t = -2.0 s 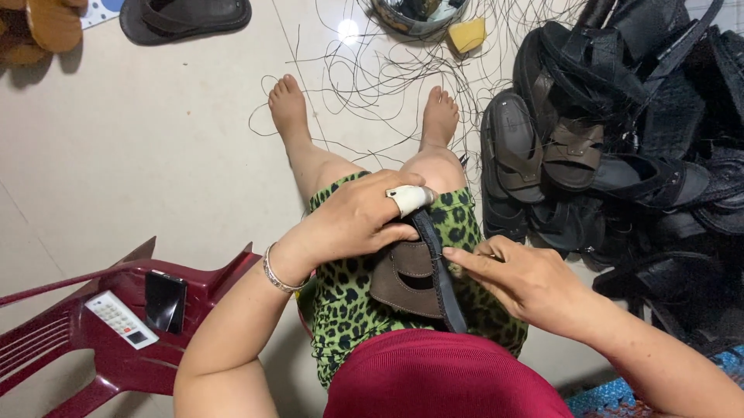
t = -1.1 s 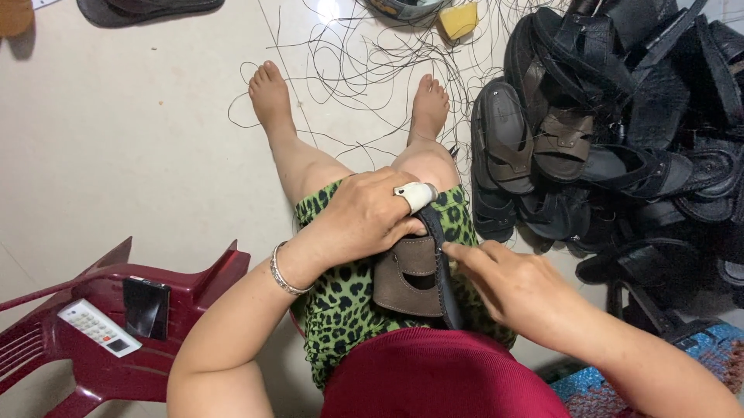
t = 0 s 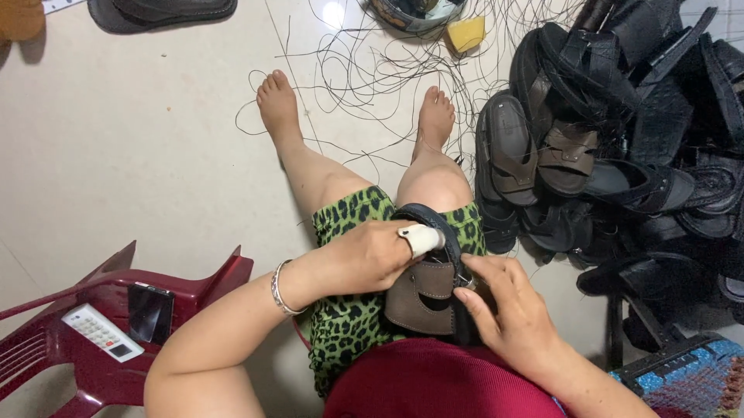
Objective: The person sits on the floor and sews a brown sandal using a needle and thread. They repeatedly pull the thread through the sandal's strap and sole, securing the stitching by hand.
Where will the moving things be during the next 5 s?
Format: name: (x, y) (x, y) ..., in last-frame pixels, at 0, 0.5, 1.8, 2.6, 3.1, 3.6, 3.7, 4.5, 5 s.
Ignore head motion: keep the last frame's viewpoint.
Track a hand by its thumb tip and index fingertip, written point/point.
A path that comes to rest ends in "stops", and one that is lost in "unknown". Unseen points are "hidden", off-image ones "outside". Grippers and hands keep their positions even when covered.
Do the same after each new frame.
brown sandal with black sole: (428, 279) (428, 284) (437, 292) (444, 304) (419, 277) (433, 293) (435, 291) (436, 295) (426, 299)
sewing awl needle: (472, 282) (574, 316) hidden hidden hidden (464, 282) (461, 281) (432, 271) (446, 269)
black stitching thread: (439, 260) hidden hidden hidden hidden hidden hidden (409, 263) (421, 285)
left hand: (419, 252)/(415, 250) (414, 258)/(410, 259) (394, 262)/(364, 281) (419, 158)/(384, 124) (249, 123)/(273, 131) (436, 308)/(418, 255) (438, 304)/(417, 254) (444, 298)/(415, 294) (397, 319)/(410, 305)
right hand: (463, 295)/(470, 259) (556, 328)/(531, 274) (497, 295)/(485, 288) (471, 301)/(465, 278) (514, 225)/(506, 228) (502, 299)/(464, 274) (504, 303)/(462, 274) (446, 285)/(440, 265) (455, 287)/(452, 264)

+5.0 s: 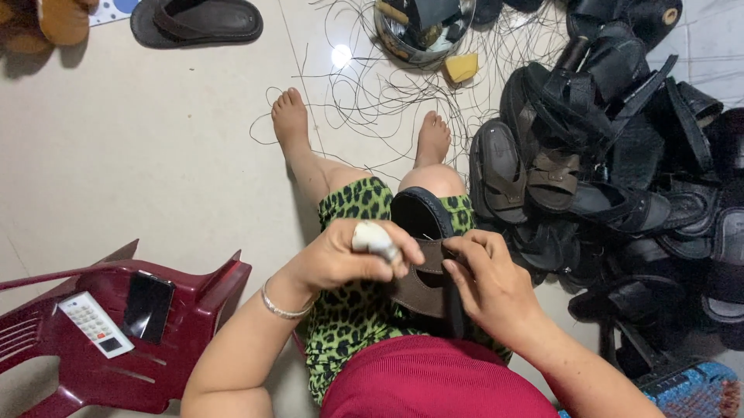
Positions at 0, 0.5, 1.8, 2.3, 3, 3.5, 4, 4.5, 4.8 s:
sewing awl needle: (444, 246) hidden hidden hidden (465, 265) (461, 263) (444, 238) (459, 248) (458, 251)
left hand: (401, 269)/(413, 257) (407, 252)/(427, 244) (270, 198)/(286, 213) (230, 103)/(271, 126) (336, 191)/(329, 165) (439, 228)/(423, 208) (440, 222)/(427, 200) (426, 264)/(430, 261) (428, 234)/(425, 234)
right hand: (451, 263)/(449, 241) (497, 282)/(484, 251) (652, 187)/(655, 179) (510, 251)/(493, 289) (494, 274)/(469, 240) (495, 281)/(456, 250) (467, 254)/(451, 232) (458, 260)/(453, 230) (454, 263)/(450, 235)

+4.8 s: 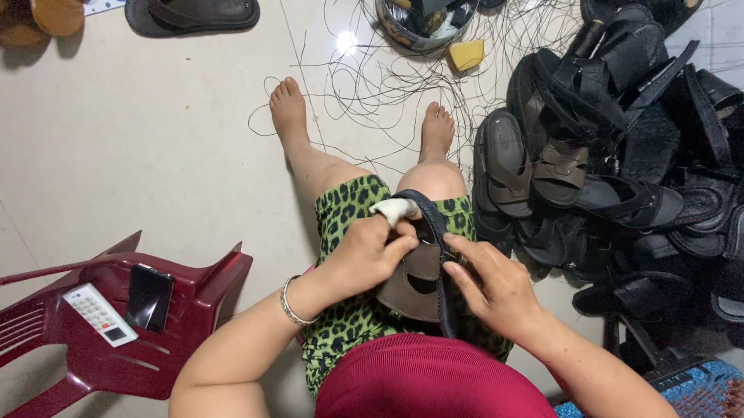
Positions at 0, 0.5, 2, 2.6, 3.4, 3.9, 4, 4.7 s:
sewing awl needle: (451, 254) (544, 277) hidden hidden (428, 249) (446, 258) (446, 257) hidden
black stitching thread: (425, 244) (505, 285) hidden hidden hidden hidden (423, 250) hidden
left hand: (419, 238)/(416, 236) (402, 248)/(409, 216) (342, 73)/(371, 77) (390, 238)/(381, 225) (422, 260)/(411, 266) (406, 273)/(419, 257) (406, 256)/(416, 248) (359, 223)/(353, 196)
right hand: (447, 266)/(443, 238) (540, 284)/(517, 229) (496, 250)/(481, 278) (499, 278)/(469, 244) (453, 276)/(443, 245) (447, 271)/(451, 245) (446, 270)/(453, 244) (458, 274)/(466, 265)

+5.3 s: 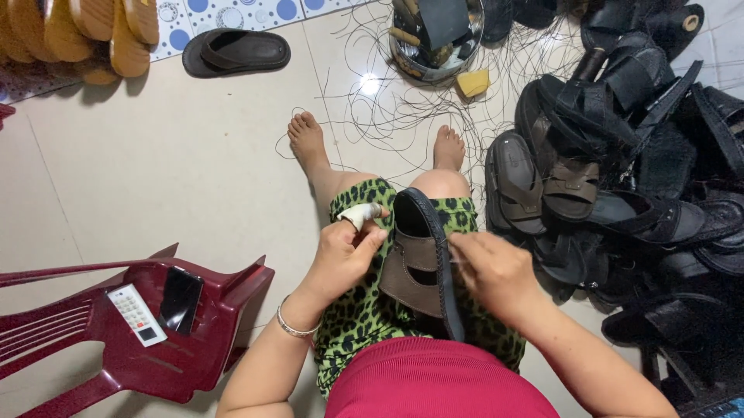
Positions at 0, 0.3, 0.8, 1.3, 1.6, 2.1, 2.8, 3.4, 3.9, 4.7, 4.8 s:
brown sandal with black sole: (422, 267) (425, 264) (421, 265) (417, 255) (424, 261) (419, 256) (419, 249) (422, 247) (425, 254) stops
black stitching thread: hidden (297, 215) hidden hidden hidden hidden hidden hidden hidden (418, 241) (421, 241)
left hand: (383, 228)/(386, 213) (262, 200)/(257, 186) (408, 299)/(411, 282) (411, 222)/(369, 231) (301, 219)/(309, 219) (413, 215)/(417, 182) (434, 210)/(413, 197) (411, 259)/(406, 257) (415, 238)/(419, 232) (416, 250)/(408, 229) (419, 251)/(412, 231)

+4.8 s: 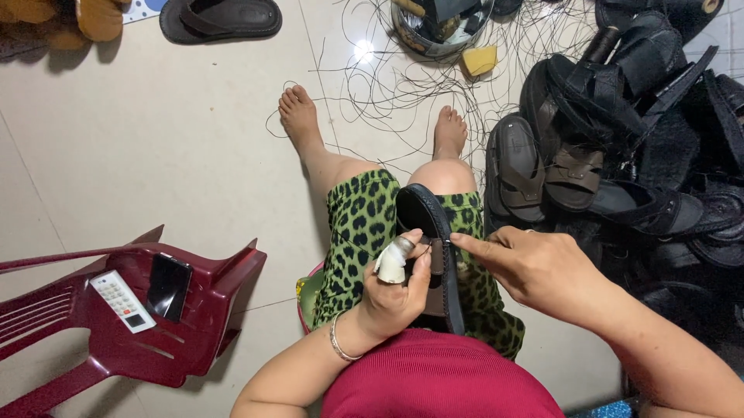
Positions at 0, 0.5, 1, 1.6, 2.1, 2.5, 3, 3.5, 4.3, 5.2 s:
brown sandal with black sole: (432, 260) (431, 260) (431, 264) (428, 265) (428, 257) (424, 262) (419, 259) (422, 264) (418, 253) (424, 254)
sewing awl needle: (453, 243) (452, 240) (451, 238) (452, 242) (471, 244) (440, 235) (541, 241) (510, 246) (464, 253) (544, 216)
black stitching thread: (428, 244) hidden hidden (414, 249) (428, 248) (406, 237) (479, 238) hidden hidden (561, 195)
left hand: (425, 254)/(419, 233) (421, 246)/(411, 221) (423, 248)/(420, 253) (408, 258)/(407, 246) (424, 254)/(416, 232) (407, 232)/(408, 235) (389, 230)/(382, 191) (385, 229)/(389, 205) (375, 154)/(340, 125) (307, 207)/(316, 215)
right hand: (489, 256)/(458, 241) (464, 250)/(444, 237) (473, 255)/(450, 229) (477, 255)/(455, 239) (488, 258)/(457, 242) (454, 244)/(447, 226) (550, 262)/(519, 217) (492, 266)/(483, 260) (472, 264)/(463, 240) (517, 239)/(508, 182)

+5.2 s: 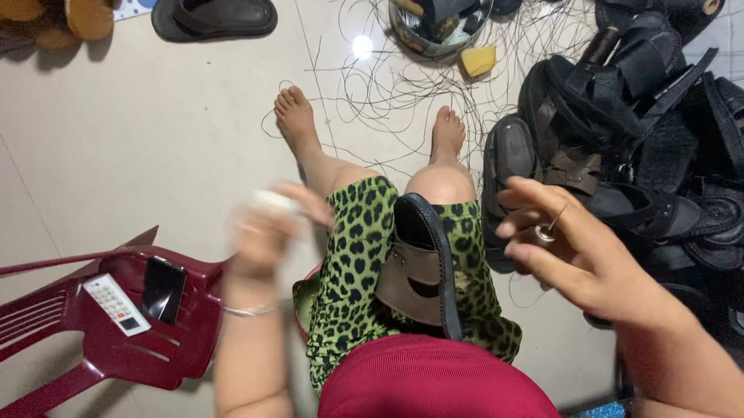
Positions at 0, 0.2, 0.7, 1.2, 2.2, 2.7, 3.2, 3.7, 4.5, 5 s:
sewing awl needle: (543, 233) (521, 240) (481, 251) (447, 245) (524, 249) hidden hidden hidden hidden (455, 243)
black stitching thread: (560, 214) hidden hidden hidden hidden hidden hidden (512, 230) (460, 190) (521, 305)
left hand: (303, 221)/(312, 229) (239, 193)/(220, 198) (436, 234)/(421, 211) (434, 245)/(418, 226) (414, 230)/(396, 234) (398, 250)/(397, 231) (410, 253)/(407, 227) (370, 283)/(372, 298) (386, 210)/(399, 208) (282, 204)/(274, 199)
right hand: (515, 255)/(507, 198) (509, 275)/(481, 229) (498, 265)/(461, 246) (460, 255)/(462, 245) (503, 261)/(493, 257) (464, 273)/(442, 267) (421, 261)/(414, 250) unknown

